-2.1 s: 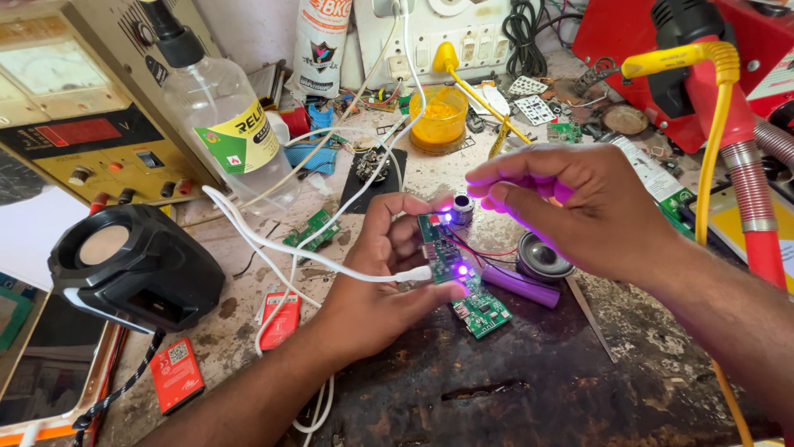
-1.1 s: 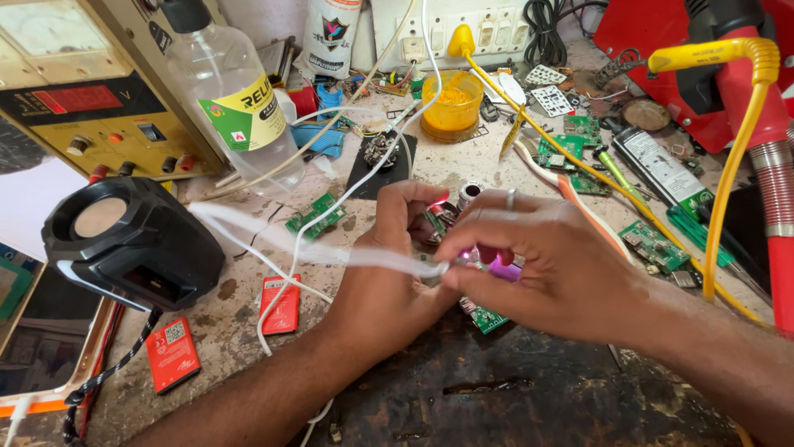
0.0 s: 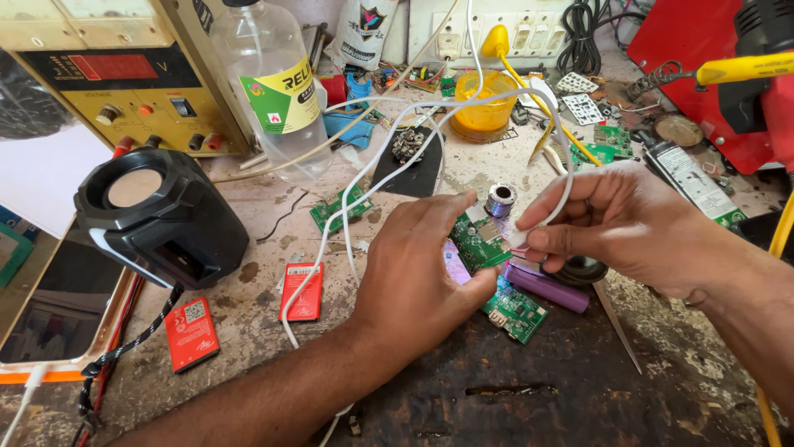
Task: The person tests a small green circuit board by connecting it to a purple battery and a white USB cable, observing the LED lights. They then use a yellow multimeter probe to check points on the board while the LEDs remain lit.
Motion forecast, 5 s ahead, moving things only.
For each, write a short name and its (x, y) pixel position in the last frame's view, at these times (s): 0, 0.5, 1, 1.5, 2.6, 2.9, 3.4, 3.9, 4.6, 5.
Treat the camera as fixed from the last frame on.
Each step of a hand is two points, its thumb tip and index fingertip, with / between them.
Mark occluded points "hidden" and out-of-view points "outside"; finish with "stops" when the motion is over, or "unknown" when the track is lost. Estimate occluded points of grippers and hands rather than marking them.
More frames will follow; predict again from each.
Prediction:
green circuit board with LEDs: (479, 240) (480, 239) (482, 229) (475, 232) (489, 218) (486, 222) stops
white USB cable: (329, 223) (345, 197) (355, 189) (355, 189) (355, 189) (358, 196) (358, 196) (351, 202) stops
left hand: (486, 274)/(467, 194) (495, 274)/(465, 199) (496, 267)/(467, 183) (483, 270)/(459, 180) (473, 215)/(481, 230) (462, 207)/(481, 224) (460, 205)/(474, 227) (460, 210)/(473, 231) (466, 213)/(487, 209) (463, 213)/(484, 213)
right hand: (538, 241)/(524, 230) (534, 241)/(526, 234) (580, 55)/(557, 65) outside (594, 142)/(583, 90) (524, 213)/(513, 183) (521, 217)/(513, 192) (519, 215)/(509, 195) (521, 218)/(520, 194) (523, 222)/(520, 196)

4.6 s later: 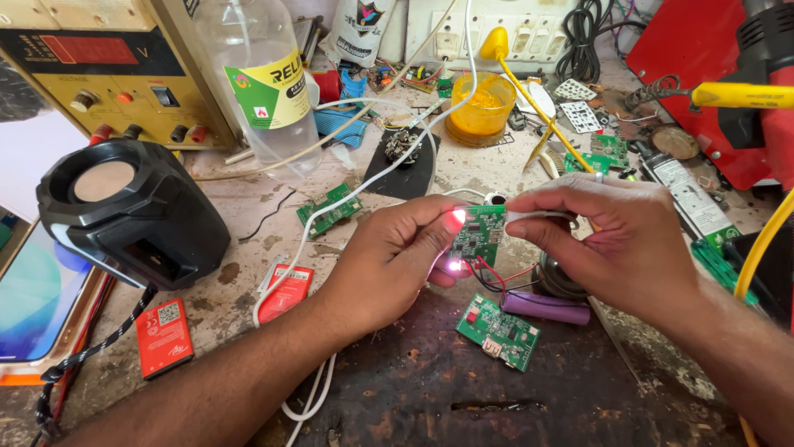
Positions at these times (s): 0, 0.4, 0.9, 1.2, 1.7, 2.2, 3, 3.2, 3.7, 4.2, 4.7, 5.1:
green circuit board with LEDs: (479, 233) (477, 236) (477, 235) (475, 235) (478, 232) (479, 225) (469, 239) (466, 240) (467, 242) (465, 239) (463, 234) (472, 225)
left hand: (458, 222)/(481, 218) (455, 222)/(477, 222) (454, 219)/(476, 219) (450, 220)/(473, 224) (458, 218)/(479, 217) (478, 244)/(475, 210) (483, 283)/(443, 189) (484, 283)/(439, 188) (484, 283)/(439, 193) (486, 280)/(435, 189) (484, 272)/(427, 186) (488, 271)/(441, 195)
right hand: (516, 229)/(516, 204) (517, 234)/(515, 206) (523, 232)/(520, 206) (521, 236)/(519, 203) (521, 233)/(516, 201) (530, 233)/(522, 210) (522, 268)/(511, 246) (519, 269)/(507, 246) (518, 269)/(507, 248) (514, 269)/(504, 247) (512, 265)/(504, 235) (528, 237)/(519, 212)

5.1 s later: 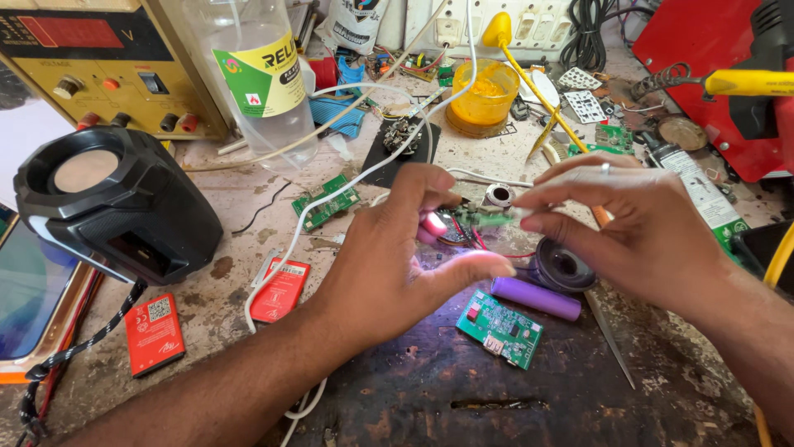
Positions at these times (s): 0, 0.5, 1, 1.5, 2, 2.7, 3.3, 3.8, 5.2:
left hand: (491, 266)/(442, 186) (451, 216)/(467, 176) (455, 219)/(477, 173) (455, 219)/(474, 175) (457, 224)/(477, 177) (466, 216)/(460, 191) (462, 221)/(468, 200) (463, 223)/(469, 202) (468, 224)/(482, 203)
right hand: (533, 229)/(524, 203) (528, 214)/(526, 177) (527, 210)/(522, 180) (529, 212)/(531, 169) (523, 212)/(525, 175) (522, 216)/(517, 189) (512, 223)/(507, 200) (510, 227)/(510, 200) (503, 230)/(502, 197)

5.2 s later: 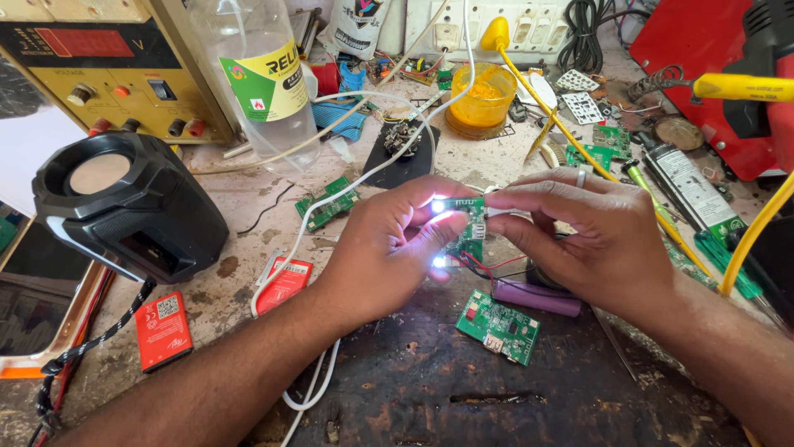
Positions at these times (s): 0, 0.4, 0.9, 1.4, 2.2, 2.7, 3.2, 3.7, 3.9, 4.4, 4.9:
green circuit board with LEDs: (465, 228) (464, 232) (466, 230) (468, 216) (468, 218) (466, 218) (488, 230) (481, 226) (486, 228) (483, 225) (492, 218)
orange and white toothbrush: (594, 200) (594, 200) (594, 200) (594, 200) (594, 200) (594, 200) (594, 200) (763, 113) (604, 240) (485, 267) (493, 268)
left hand: (463, 221)/(477, 201) (460, 224)/(471, 209) (458, 225)/(470, 214) (467, 220)/(480, 213) (463, 217)/(484, 211) (468, 232)/(476, 208) (464, 241)/(472, 223) (458, 243)/(450, 231) (461, 244)/(452, 228) (451, 242)/(439, 244) (452, 239)/(445, 244)
right hand: (497, 227)/(495, 196) (497, 235)/(492, 203) (529, 215)/(524, 185) (492, 252)/(495, 218) (488, 243)/(489, 211) (492, 241)/(490, 209) (632, 122)/(637, 112) (730, 106)/(739, 67) (638, 297)/(648, 231) (509, 312)/(499, 275) (516, 314)/(500, 269)

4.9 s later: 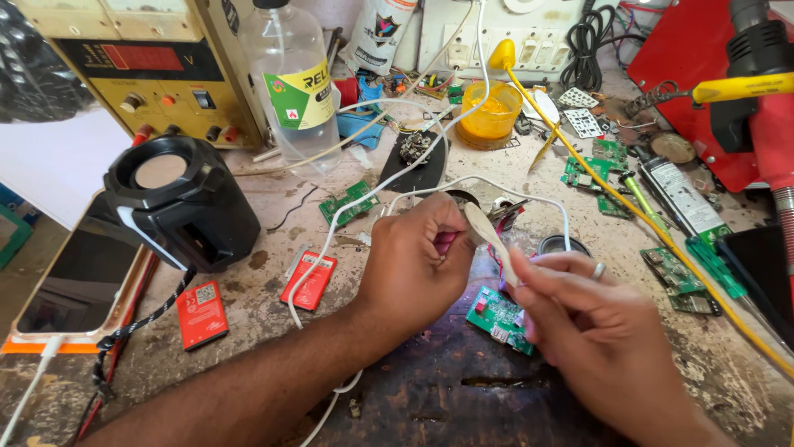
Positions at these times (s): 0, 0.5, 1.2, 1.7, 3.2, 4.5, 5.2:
green circuit board with LEDs: (504, 215) (508, 218) (512, 218) (514, 216) (530, 248) (493, 219) (492, 230)
orange and white toothbrush: (504, 258) (502, 249) (509, 244) (509, 251) (578, 226) (548, 185) (555, 193)
left hand: (468, 232)/(462, 236) (480, 236)/(468, 237) (485, 237)/(470, 240) (482, 233)/(476, 233) (514, 273)/(490, 263) (478, 233)/(484, 200) (472, 215)/(489, 213)
right hand: (523, 297)/(510, 259) (531, 286)/(522, 247) (528, 290)/(520, 251) (528, 286)/(520, 250) (559, 261)/(568, 224) (521, 212)/(516, 213) (522, 217)/(518, 210)

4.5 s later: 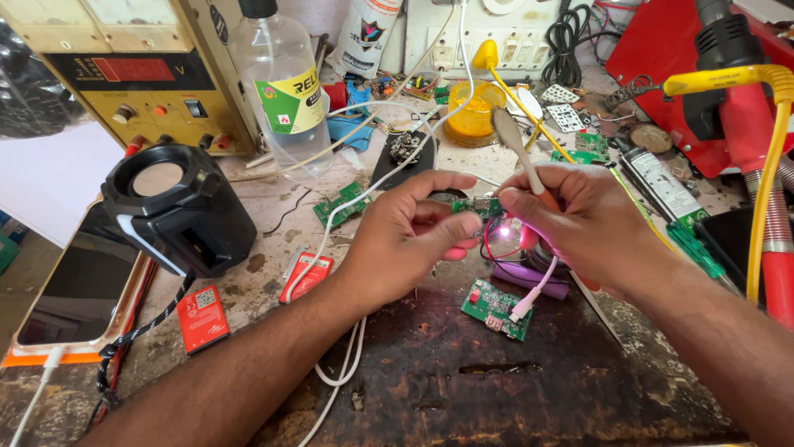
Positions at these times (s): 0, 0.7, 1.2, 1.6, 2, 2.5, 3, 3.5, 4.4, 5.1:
orange and white toothbrush: (532, 176) (539, 184) (538, 186) (541, 183) (537, 186) (541, 183) (540, 183) (543, 187) stops
left hand: (468, 224)/(473, 194) (461, 208)/(477, 205) (476, 236)/(473, 216) (478, 251)/(477, 197) (472, 235)/(478, 206) (476, 239)/(479, 200) (470, 230)/(476, 198) (473, 226)/(476, 196) (460, 214)/(478, 176) (467, 233)/(481, 192)

